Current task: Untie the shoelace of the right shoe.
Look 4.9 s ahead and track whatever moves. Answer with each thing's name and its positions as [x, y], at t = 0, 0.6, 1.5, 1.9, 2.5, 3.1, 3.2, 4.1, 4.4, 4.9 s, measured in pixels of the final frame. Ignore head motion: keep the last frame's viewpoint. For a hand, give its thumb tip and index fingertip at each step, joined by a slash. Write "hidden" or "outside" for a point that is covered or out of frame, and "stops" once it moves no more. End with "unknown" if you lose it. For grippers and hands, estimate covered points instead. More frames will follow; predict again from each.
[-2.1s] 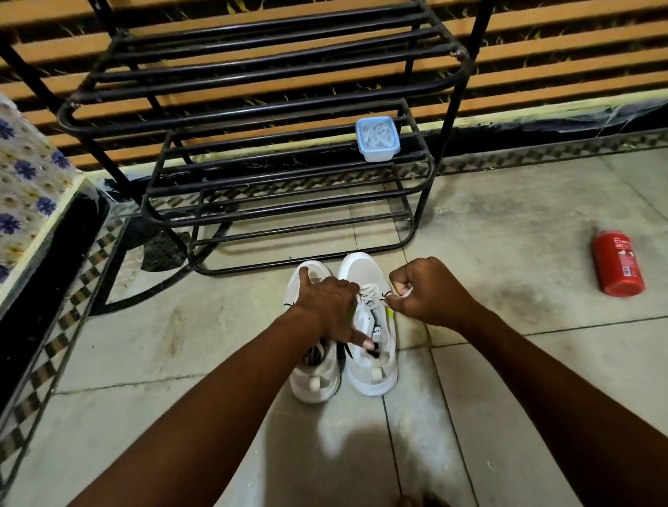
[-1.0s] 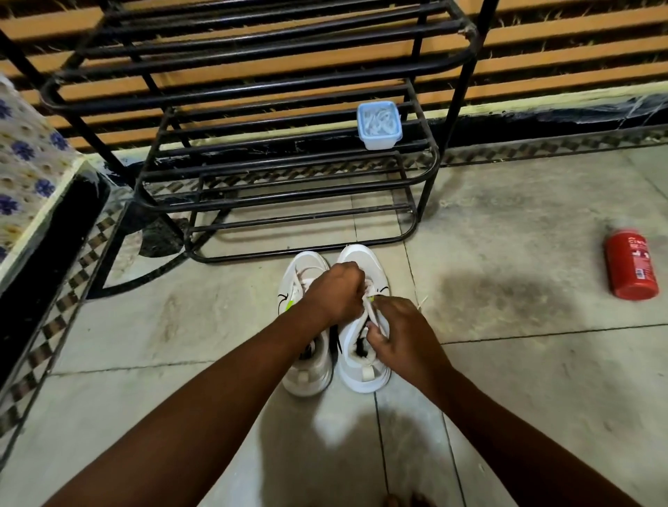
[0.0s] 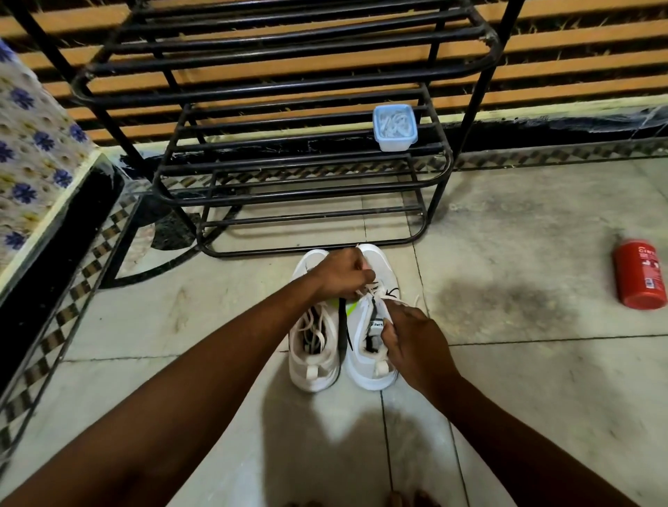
left hand: [365, 277]/[365, 276] [366, 265]/[358, 272] [380, 277]/[375, 268] [356, 254]/[366, 248] [357, 271]/[363, 273] [360, 273]/[368, 265] [360, 282]/[365, 277] [357, 310]/[366, 261] [371, 333]/[365, 275] [380, 337]/[359, 282]
right hand: [389, 325]/[382, 301] [389, 329]/[386, 311] [387, 328]/[385, 308] [386, 329]/[386, 307] [385, 328]/[385, 309] [386, 327]/[387, 309] [386, 328]/[386, 309] [375, 311]/[386, 292] [380, 302]/[374, 293] [385, 276]/[386, 279]

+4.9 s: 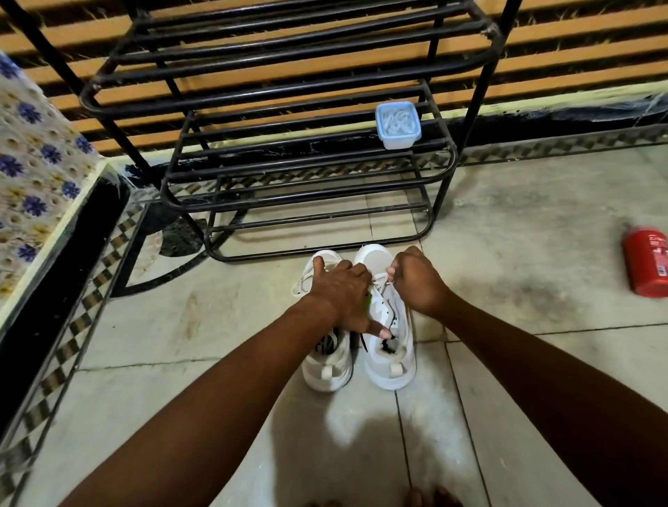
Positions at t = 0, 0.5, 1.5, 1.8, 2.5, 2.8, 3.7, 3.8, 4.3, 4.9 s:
right hand: [394, 273]/[395, 276] [388, 285]/[396, 284] [392, 266]/[397, 278] [394, 275]/[411, 282] [388, 274]/[403, 275] [403, 293]/[412, 298] [399, 242]/[401, 248] [397, 271]/[393, 263] [410, 249]/[404, 251] [408, 289]/[410, 292]

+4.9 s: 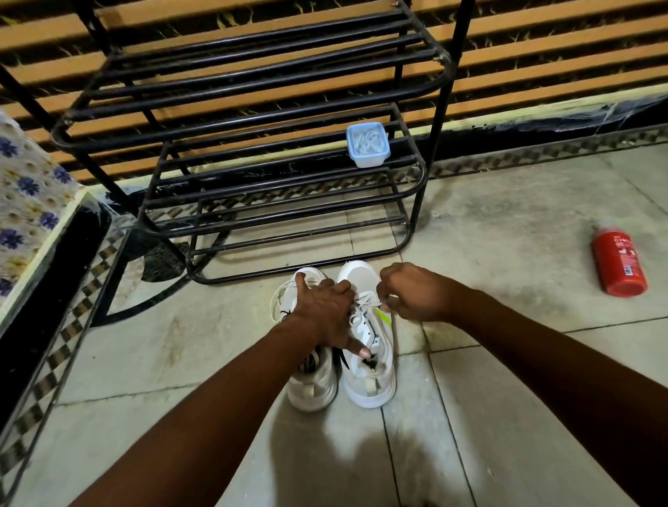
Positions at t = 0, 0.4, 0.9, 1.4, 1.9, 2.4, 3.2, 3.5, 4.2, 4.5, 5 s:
left hand: [371, 353]/[353, 294] [370, 354]/[352, 293] [371, 354]/[352, 293] [371, 353]/[353, 293] [371, 354]/[353, 294] [372, 353]/[352, 295] [377, 336]/[352, 292] [383, 338]/[351, 299] [377, 330]/[352, 311] [351, 299]/[357, 291] [360, 297]/[360, 281]
right hand: [386, 303]/[389, 305] [377, 286]/[386, 282] [383, 297]/[379, 303] [399, 239]/[396, 249] [373, 308]/[379, 308] [356, 306]/[382, 302] [373, 307]/[384, 311] [369, 305]/[385, 303] [397, 315]/[402, 302] [377, 317]/[382, 310] [376, 336]/[372, 312]

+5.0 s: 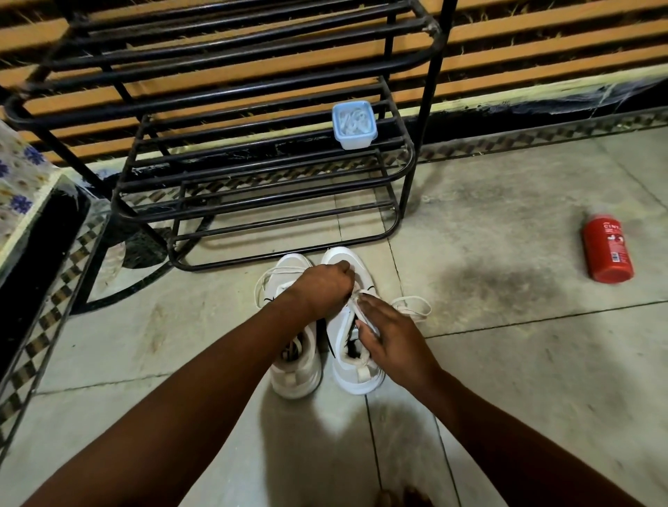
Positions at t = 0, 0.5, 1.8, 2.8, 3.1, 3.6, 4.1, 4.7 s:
white shoelace: [363, 296] [358, 293] [350, 288] [355, 292] [352, 288] [351, 290] [335, 270] [341, 282]
left hand: [346, 284]/[347, 268] [340, 286]/[336, 271] [338, 257]/[338, 274] [349, 282]/[347, 274] [335, 279]/[345, 272] [340, 279]/[352, 267] [294, 226]/[300, 222] [321, 263]/[333, 257]

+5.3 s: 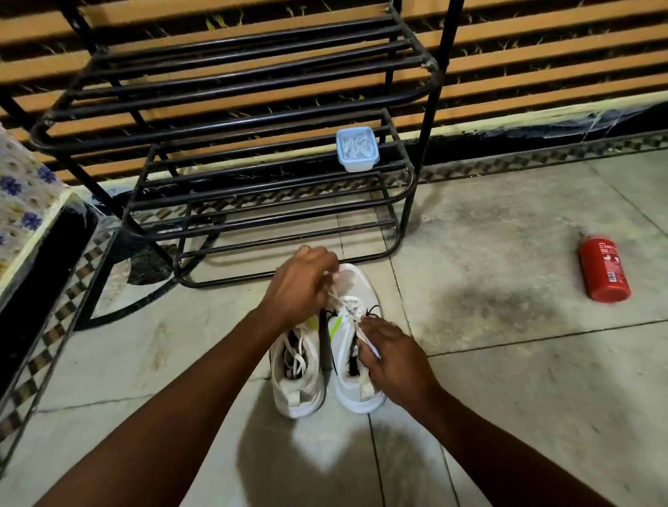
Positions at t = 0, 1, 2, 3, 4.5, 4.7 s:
white shoelace: [344, 303] [336, 299] [346, 313] [347, 303] [361, 303] [360, 305]
left hand: [326, 278]/[336, 272] [303, 284]/[309, 287] [336, 326]/[341, 285] stops
right hand: [363, 344]/[361, 324] [363, 348]/[363, 321] [345, 325]/[348, 311] [351, 306]/[357, 301] [383, 305]/[381, 302] [376, 305]/[380, 310]

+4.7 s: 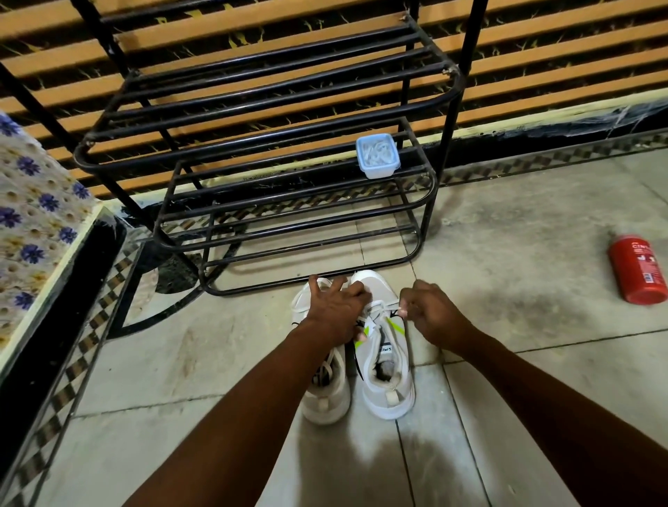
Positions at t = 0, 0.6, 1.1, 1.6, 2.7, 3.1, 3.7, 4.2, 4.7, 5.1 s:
left hand: [361, 334]/[367, 293] [359, 334]/[368, 295] [361, 333]/[367, 292] [359, 332]/[367, 294] [362, 333]/[368, 292] [360, 332]/[367, 292] [351, 306]/[359, 299] [340, 280]/[358, 270] [354, 251]/[359, 250] [346, 309]/[356, 309]
right hand: [401, 311]/[405, 316] [405, 304]/[409, 294] [413, 260]/[410, 262] [404, 326]/[404, 321] [385, 305]/[418, 309] [419, 293]/[438, 300] [388, 331]/[388, 323] [389, 341]/[382, 326] [383, 342]/[378, 328] [383, 342]/[378, 327]

